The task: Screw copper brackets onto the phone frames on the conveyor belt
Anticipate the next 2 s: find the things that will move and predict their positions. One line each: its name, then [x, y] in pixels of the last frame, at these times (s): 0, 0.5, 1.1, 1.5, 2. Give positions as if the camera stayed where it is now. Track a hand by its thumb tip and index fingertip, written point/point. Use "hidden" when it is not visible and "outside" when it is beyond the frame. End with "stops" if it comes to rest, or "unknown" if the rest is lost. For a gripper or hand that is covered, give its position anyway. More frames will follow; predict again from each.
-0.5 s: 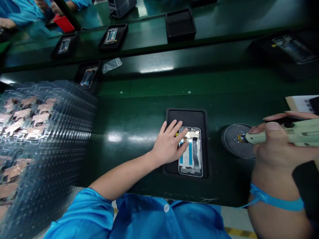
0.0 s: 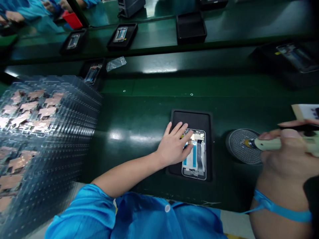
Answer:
pale green electric screwdriver: [264, 139] [229, 135] [221, 137] [222, 137] [224, 136]
black tray with phone frame: [191, 145] [198, 152] stops
copper bracket: [197, 137] [199, 143] stops
left hand: [194, 146]/[194, 134] [198, 156]/[203, 144] stops

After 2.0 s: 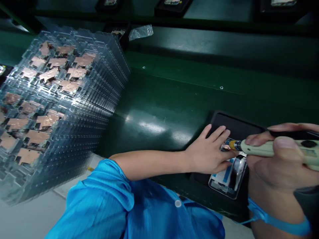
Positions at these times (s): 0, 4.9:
black tray with phone frame: [228, 157] [177, 42]
copper bracket: [233, 149] [176, 40]
left hand: [228, 161]/[237, 151] [200, 126]/[200, 124]
right hand: [267, 138]/[300, 130] [209, 140]/[204, 135]

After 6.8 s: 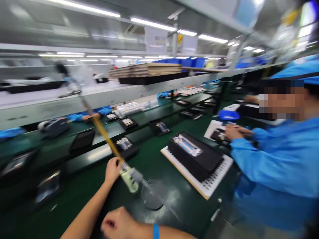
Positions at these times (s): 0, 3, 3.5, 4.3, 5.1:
copper bracket: hidden hidden [112, 225] [110, 235] outside
right hand: [94, 229]/[105, 230] outside [113, 229]/[114, 221] outside/[115, 229] outside

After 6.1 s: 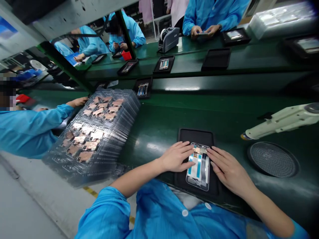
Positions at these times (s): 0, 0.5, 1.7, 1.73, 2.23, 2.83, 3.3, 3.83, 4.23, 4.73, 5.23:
pale green electric screwdriver: [279, 121] [279, 121] [279, 121] [279, 121] [271, 113] [262, 105] outside outside [318, 145] outside [246, 134]
black tray with phone frame: [197, 162] [197, 163] [194, 165] [194, 163] [202, 160] [211, 156] [213, 153] [215, 152] [214, 152] [214, 156] [214, 159]
copper bracket: [200, 151] [201, 152] [198, 149] [200, 150] [204, 147] [209, 143] [213, 149] [209, 151] [210, 150] [220, 155] [231, 158]
right hand: [213, 164]/[204, 153] [213, 164]/[204, 152] [201, 158]/[191, 150] [201, 158]/[191, 150] unknown

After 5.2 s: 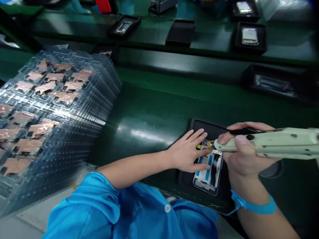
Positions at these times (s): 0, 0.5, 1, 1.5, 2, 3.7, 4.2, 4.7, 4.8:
pale green electric screwdriver: [269, 143] [255, 144] [259, 144] outside [299, 132] hidden hidden [281, 133] [286, 134]
black tray with phone frame: [206, 161] [192, 160] [192, 166] [232, 173] [192, 69] [185, 57] stops
copper bracket: [212, 150] [206, 151] [207, 152] [182, 48] stops
copper bracket: hidden hidden hidden hidden hidden hidden [30, 141] [26, 131] [33, 129]
left hand: [209, 168]/[212, 150] [209, 168]/[210, 151] [208, 166]/[211, 149] [191, 184]/[195, 164] [174, 91]/[175, 84] unknown
right hand: [232, 136]/[246, 125] [227, 138]/[241, 127] [233, 136]/[248, 126] [294, 133]/[310, 126] [268, 131]/[265, 128] unknown

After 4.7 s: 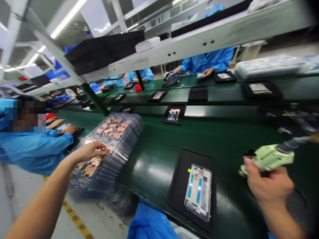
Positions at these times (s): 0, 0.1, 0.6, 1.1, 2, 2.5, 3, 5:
pale green electric screwdriver: [268, 158] [271, 159] [262, 153] [262, 153] [262, 153] [262, 153] [262, 153] [263, 148]
black tray with phone frame: [194, 186] [194, 186] [196, 186] [197, 189] stops
copper bracket: [102, 151] [105, 150] [169, 174] [227, 161] [217, 163] [202, 170] [201, 172] [204, 175]
left hand: [109, 153]/[106, 153] [109, 152]/[105, 153] [167, 166]/[167, 163] [203, 171]/[201, 165] [212, 201]/[215, 190] [209, 198]/[212, 193] [208, 198]/[211, 194] [204, 181]/[203, 168]
right hand: [250, 161]/[256, 160] [249, 161]/[255, 159] [206, 186]/[198, 182] [223, 164]/[222, 159] [217, 166]/[216, 161] [209, 171]/[207, 171] [208, 173]/[205, 173] [246, 153]/[275, 143]

